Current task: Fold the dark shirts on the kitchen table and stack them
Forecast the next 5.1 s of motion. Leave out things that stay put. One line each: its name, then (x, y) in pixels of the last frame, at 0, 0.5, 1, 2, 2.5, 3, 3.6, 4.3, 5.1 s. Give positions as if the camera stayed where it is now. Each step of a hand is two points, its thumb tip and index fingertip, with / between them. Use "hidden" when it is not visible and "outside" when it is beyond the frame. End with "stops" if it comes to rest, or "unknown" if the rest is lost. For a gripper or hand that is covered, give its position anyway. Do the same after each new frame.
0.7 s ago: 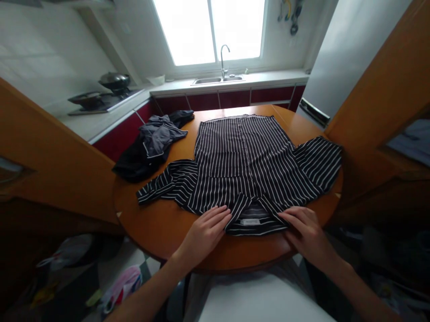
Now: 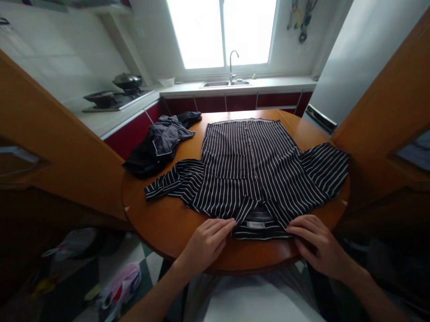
left hand: (225, 234)/(240, 223) (181, 192)/(183, 181) (158, 198)/(168, 183) (217, 142)/(220, 146) (201, 154)/(205, 153) (205, 158)/(205, 159) (197, 152)/(202, 154) (221, 169)/(227, 162) (216, 201)/(225, 184)
right hand: (298, 237)/(285, 231) (255, 172)/(250, 175) (233, 164)/(229, 167) (233, 159)/(231, 160) (246, 153)/(246, 146) (245, 154)/(249, 144) (250, 153)/(251, 146) (243, 157)/(240, 149) (239, 162)/(238, 155)

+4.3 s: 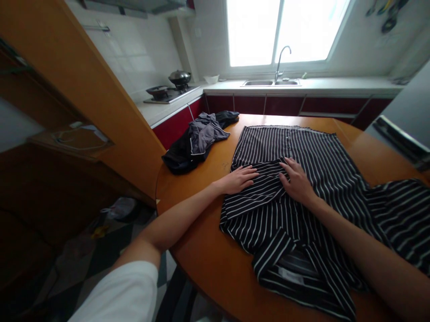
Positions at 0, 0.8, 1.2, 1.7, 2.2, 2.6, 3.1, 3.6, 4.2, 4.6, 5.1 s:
left hand: (253, 182)/(261, 176) (243, 221)/(257, 204) (239, 274)/(260, 245) (281, 219)/(301, 220) (291, 268)/(315, 248) (263, 187)/(271, 177) (260, 191)/(267, 179) (264, 194)/(273, 184) (269, 209)/(282, 193) unknown
right hand: (282, 173)/(280, 163) (276, 177)/(275, 168) (275, 178)/(275, 168) (276, 176)/(276, 167) (277, 174)/(277, 165) (294, 168)/(296, 162) (293, 168)/(295, 171) (298, 167)/(297, 163) (280, 174)/(279, 165) (280, 173)/(280, 163) (282, 167)/(283, 158)

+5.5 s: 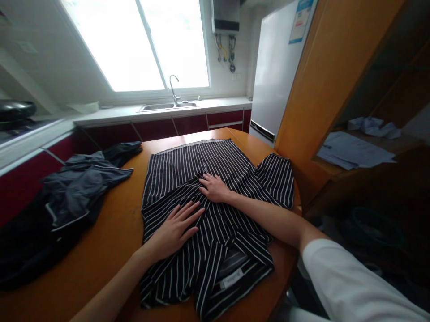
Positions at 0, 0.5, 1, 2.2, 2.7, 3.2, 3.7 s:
right hand: (199, 189)/(199, 180) (214, 176)/(208, 171) (199, 190)/(197, 181) (199, 192)/(191, 184) (191, 213)/(182, 203) (247, 156)/(244, 154) unknown

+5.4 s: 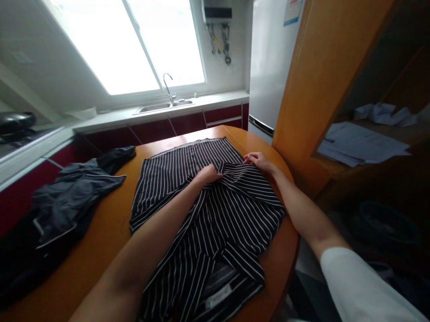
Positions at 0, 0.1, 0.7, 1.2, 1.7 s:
left hand: (223, 177)/(218, 174) (222, 179)/(220, 176) (201, 164)/(198, 161) (197, 176)/(195, 176) (197, 180)/(194, 181)
right hand: (245, 156)/(244, 160) (245, 156)/(244, 160) (238, 164)/(235, 166) (235, 168)/(236, 170) (242, 170)/(241, 171)

